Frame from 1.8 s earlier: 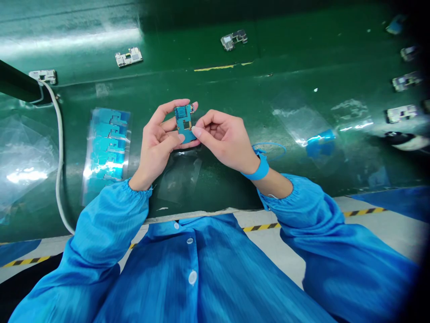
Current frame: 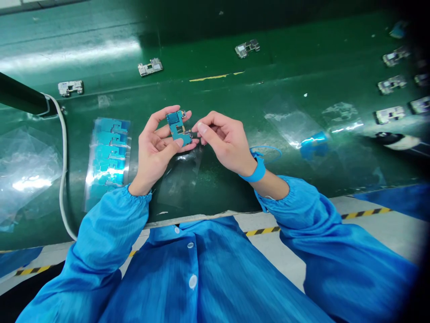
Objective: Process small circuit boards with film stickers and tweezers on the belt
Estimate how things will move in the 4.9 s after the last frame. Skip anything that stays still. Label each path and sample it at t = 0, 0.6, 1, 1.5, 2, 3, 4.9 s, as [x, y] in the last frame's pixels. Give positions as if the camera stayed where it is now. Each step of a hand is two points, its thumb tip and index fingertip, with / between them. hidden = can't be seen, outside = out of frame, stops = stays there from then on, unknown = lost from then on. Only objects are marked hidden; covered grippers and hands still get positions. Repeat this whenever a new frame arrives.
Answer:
small circuit board with blue film: [179, 127] [179, 131] [178, 136] [180, 134] [185, 131] hidden outside
small circuit board: [150, 67] [150, 67] [150, 67] [150, 67] [150, 67] [183, 62] hidden
left hand: [188, 140]/[177, 109] [185, 131]/[179, 113] [183, 132]/[176, 121] [179, 141]/[180, 115] [188, 137]/[184, 107] [156, 119]/[158, 110] unknown
right hand: [196, 126]/[195, 133] [186, 140]/[191, 143] [185, 143]/[189, 147] [189, 138]/[190, 146] [190, 136]/[194, 144] [191, 67]/[195, 52] [184, 160]/[182, 139]

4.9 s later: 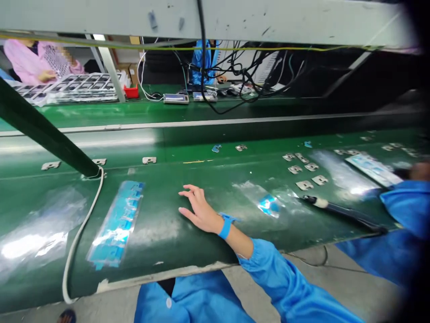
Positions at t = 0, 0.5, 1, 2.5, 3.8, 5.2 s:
clear strip of blue film stickers: [120, 221] [118, 222] [186, 199] [186, 209] [184, 207] [187, 218]
right hand: [179, 210]/[179, 196] [116, 259]/[112, 234] [193, 218]/[182, 207] [203, 228]/[193, 211] [183, 188]/[184, 189] [183, 190]/[186, 193]

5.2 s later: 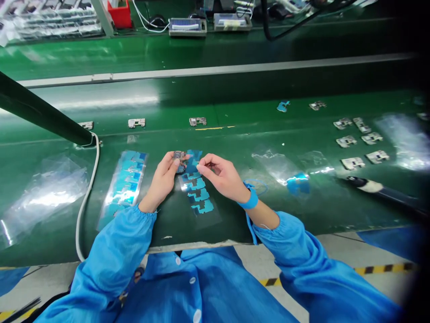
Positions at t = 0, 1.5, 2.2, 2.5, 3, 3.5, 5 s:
small circuit board: [180, 161] [193, 164] [193, 163] [193, 164] [193, 164] [193, 164] [190, 165]
left hand: [184, 158]/[185, 155] [184, 155]/[195, 156] [184, 156]/[196, 156] [184, 156]/[196, 157] [185, 156]/[196, 156] [184, 156]/[196, 157] [195, 168]/[195, 155]
right hand: [196, 167]/[199, 170] [192, 176]/[200, 177] stops

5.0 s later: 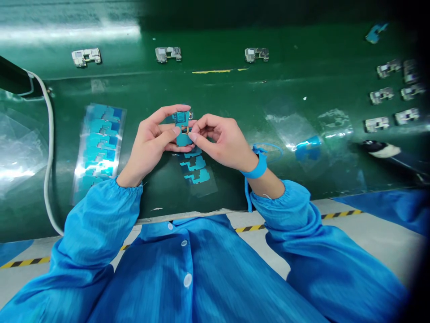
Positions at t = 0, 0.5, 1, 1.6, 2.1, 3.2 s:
small circuit board: [183, 128] [179, 124] [184, 120] [212, 76] [242, 28] [242, 28]
small circuit board: [168, 54] [168, 54] [168, 54] [167, 53] [169, 121] [163, 113]
clear strip of blue film stickers: [196, 167] [196, 167] [196, 167] [196, 167] [191, 163] [191, 147]
blue film sticker: [183, 131] [179, 126] [184, 121] [212, 76] [242, 28] [242, 28]
left hand: [188, 126]/[188, 108] [183, 119]/[179, 100] [182, 115]/[177, 101] [151, 103]/[148, 90] [179, 114]/[184, 109] [172, 107]/[169, 108]
right hand: [187, 137]/[194, 139] [185, 133]/[191, 138] [187, 115]/[195, 123] [167, 70]/[180, 56] [194, 179]/[185, 155] [204, 107]/[200, 107]

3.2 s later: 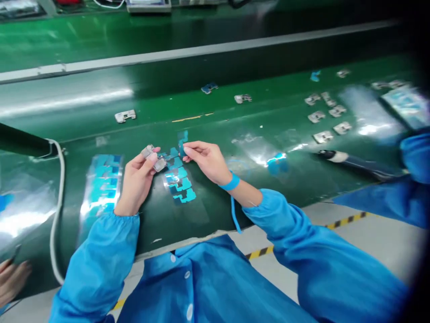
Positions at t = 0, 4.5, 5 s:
blue film sticker: [183, 143] hidden [166, 161]

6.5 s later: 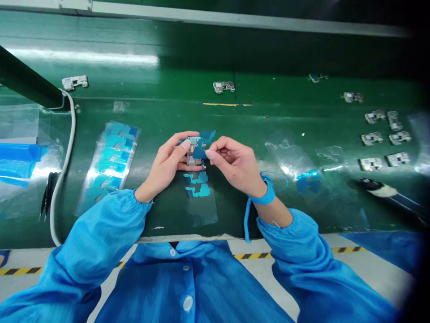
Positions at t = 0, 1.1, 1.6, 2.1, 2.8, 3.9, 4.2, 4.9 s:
blue film sticker: [203, 145] [195, 153] stops
right hand: [205, 152]/[209, 156] [198, 167]/[204, 164] stops

